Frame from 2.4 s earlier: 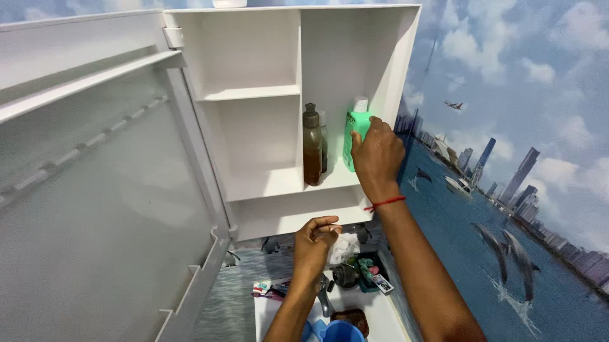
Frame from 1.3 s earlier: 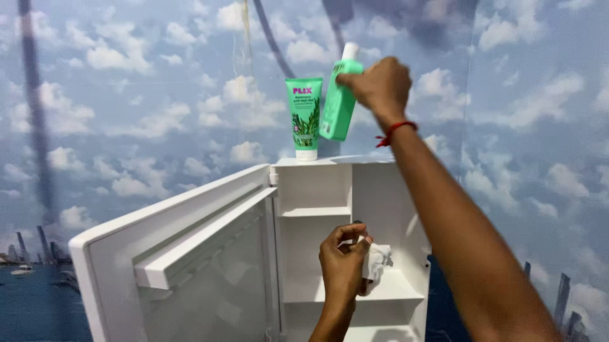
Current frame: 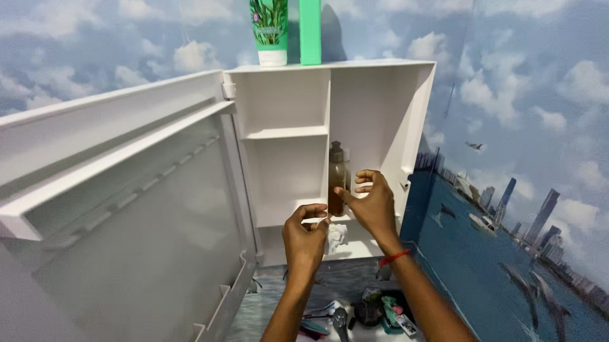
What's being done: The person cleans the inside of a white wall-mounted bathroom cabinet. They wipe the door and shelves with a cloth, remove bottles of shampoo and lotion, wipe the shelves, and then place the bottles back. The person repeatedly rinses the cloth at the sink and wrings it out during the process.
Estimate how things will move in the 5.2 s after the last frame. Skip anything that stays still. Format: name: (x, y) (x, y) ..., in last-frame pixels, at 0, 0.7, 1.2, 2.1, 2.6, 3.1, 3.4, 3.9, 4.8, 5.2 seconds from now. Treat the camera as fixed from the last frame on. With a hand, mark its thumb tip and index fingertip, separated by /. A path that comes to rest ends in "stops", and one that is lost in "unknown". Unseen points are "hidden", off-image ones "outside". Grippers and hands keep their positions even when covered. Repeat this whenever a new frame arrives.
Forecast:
clear bottle of yellow oil: (336, 181) (340, 181) (402, 125) outside (349, 43) stops
small bottle of brown liquid with green label: (347, 173) (347, 173) (347, 173) (347, 173) (347, 173) (364, 170) (427, 10) outside (378, 43) (378, 43)
white cloth: (335, 237) (335, 246) (348, 217) (364, 173) (337, 204) (347, 216) (357, 210) (365, 192) (365, 196) (349, 187)
left hand: (327, 220)/(324, 208) (326, 231)/(323, 216) (338, 200)/(334, 183) (356, 155)/(353, 136) (328, 188)/(324, 172) (340, 200)/(337, 184) (352, 195)/(349, 178) (359, 177)/(355, 160) (334, 247)/(334, 232) (332, 261)/(333, 251)
right hand: (336, 189)/(361, 173) (332, 196)/(355, 180) (386, 143)/(417, 122) (335, 8)/outside (358, 133)/(381, 119) (363, 172)/(372, 165) (427, 14)/(443, 8) (378, 0)/(391, 2) (367, 203)/(359, 197) (358, 193)/(344, 187)

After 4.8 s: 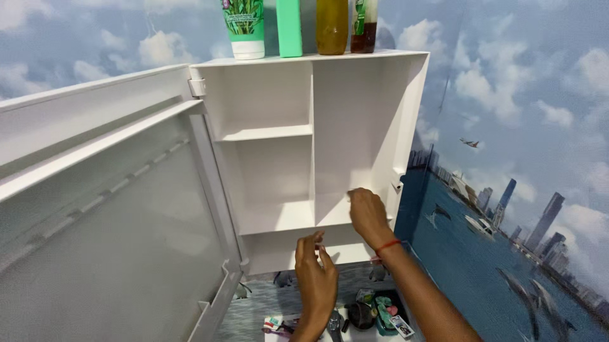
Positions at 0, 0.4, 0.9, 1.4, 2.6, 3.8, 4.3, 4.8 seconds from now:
white cloth: (353, 194) (337, 185) (317, 206) (333, 209) hidden (313, 88) (314, 179) (346, 193)
left hand: (321, 249)/(321, 233) (320, 262)/(321, 252) (325, 263)/(327, 253) (330, 262)/(333, 252) outside (311, 247)/(314, 230) (321, 265)/(324, 253) (330, 272)/(333, 260)
right hand: (355, 201)/(347, 195) (346, 190)/(332, 185) (339, 220)/(324, 216) (342, 217)/(326, 205) outside (329, 87)/(300, 90) (318, 173)/(308, 168) (352, 211)/(341, 195)

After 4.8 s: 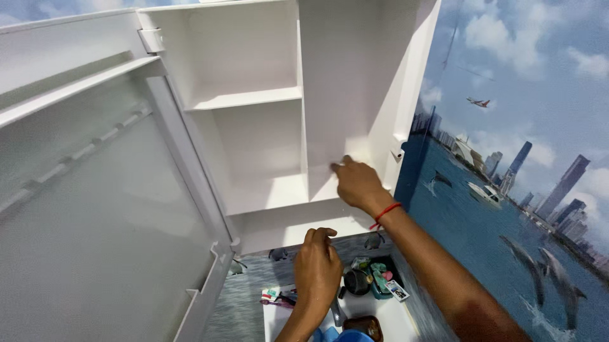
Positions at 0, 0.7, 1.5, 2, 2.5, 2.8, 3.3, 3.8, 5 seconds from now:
white cloth: (341, 164) hidden hidden hidden hidden hidden hidden (314, 172) hidden
left hand: (328, 246)/(331, 234) (342, 215)/(346, 200) (357, 202)/(360, 190) (332, 209)/(336, 197) (328, 205)/(333, 192) (327, 199)/(331, 188) (311, 198)/(312, 188) (296, 200)/(298, 190) outside/(335, 337)
right hand: (348, 183)/(335, 167) (380, 148)/(387, 141) (396, 35)/(400, 36) (354, 157)/(351, 157) (328, 39)/(317, 5) (328, 72)/(324, 63) (349, 163)/(350, 161) (333, 179)/(316, 178) outside

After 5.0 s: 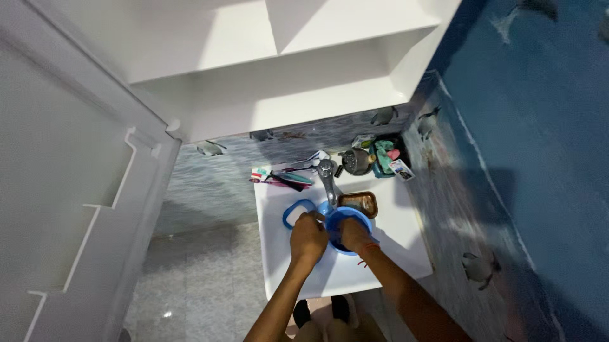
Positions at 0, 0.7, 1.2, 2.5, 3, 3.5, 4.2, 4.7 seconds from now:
white cloth: hidden (340, 180) hidden hidden outside outside outside outside
left hand: (318, 225)/(323, 219) (306, 170)/(312, 161) (353, 12)/outside (313, 66)/(326, 53) (315, 107)/(324, 92) (302, 112)/(306, 88) (294, 111)/(302, 95) (287, 138)/(294, 123)
right hand: (345, 230)/(339, 225) (370, 188)/(361, 176) unknown

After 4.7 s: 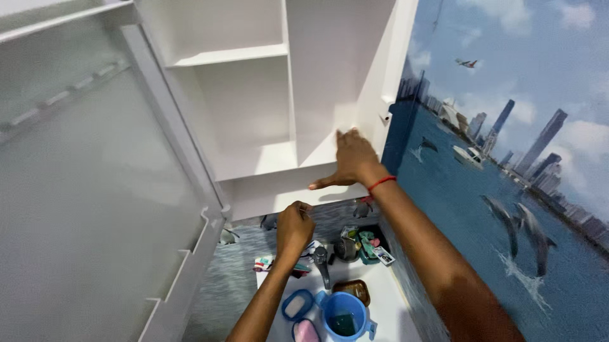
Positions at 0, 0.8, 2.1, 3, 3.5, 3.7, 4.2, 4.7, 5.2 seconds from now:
white cloth: (346, 130) (336, 182) (234, 189) (352, 305) (343, 317) (346, 318) (362, 296) (362, 302) (350, 284)
left hand: (305, 217)/(308, 209) (284, 236)/(288, 228) (252, 249)/(255, 242) (328, 297)/(331, 303) (315, 316)/(321, 311) (329, 303)/(334, 301) (353, 289)/(364, 291) (339, 291)/(345, 293) (328, 295)/(334, 299)
right hand: (311, 193)/(338, 134) (330, 190)/(337, 177) (238, 224)/(234, 191) (362, 309)/(350, 302) (343, 314)/(342, 311) (348, 313)/(347, 311) (357, 291)/(352, 293) (356, 290)/(350, 285) (348, 272)/(351, 283)

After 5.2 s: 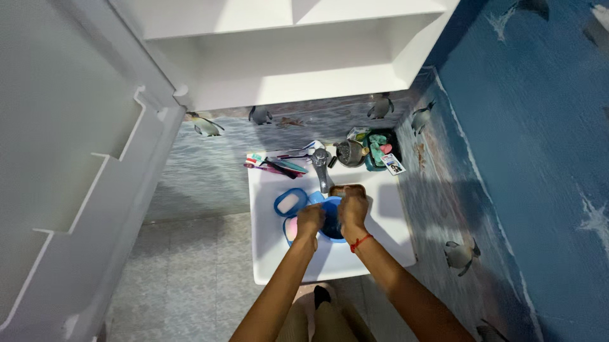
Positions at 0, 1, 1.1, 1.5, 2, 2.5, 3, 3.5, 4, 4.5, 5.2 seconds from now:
white cloth: (347, 198) (358, 187) (349, 199) hidden hidden hidden (306, 183) (272, 140) outside outside outside
left hand: (321, 204)/(326, 208) (344, 161)/(354, 160) (333, 156)/(348, 157) (301, 170)/(305, 174) (306, 195)/(305, 196) (309, 200)/(304, 197) (288, 181)/(284, 171) (254, 155)/(247, 111) (205, 131)/(196, 87) (200, 130)/(195, 102) (205, 143)/(200, 130)
right hand: (347, 185)/(348, 196) (367, 189)/(350, 176) (357, 179)/(347, 191) (352, 167)/(354, 190) (364, 176)/(358, 202) (361, 184)/(354, 192) (305, 192)/(308, 174) (285, 149)/(275, 135) (224, 11)/outside (173, 82)/outside (127, 89)/outside

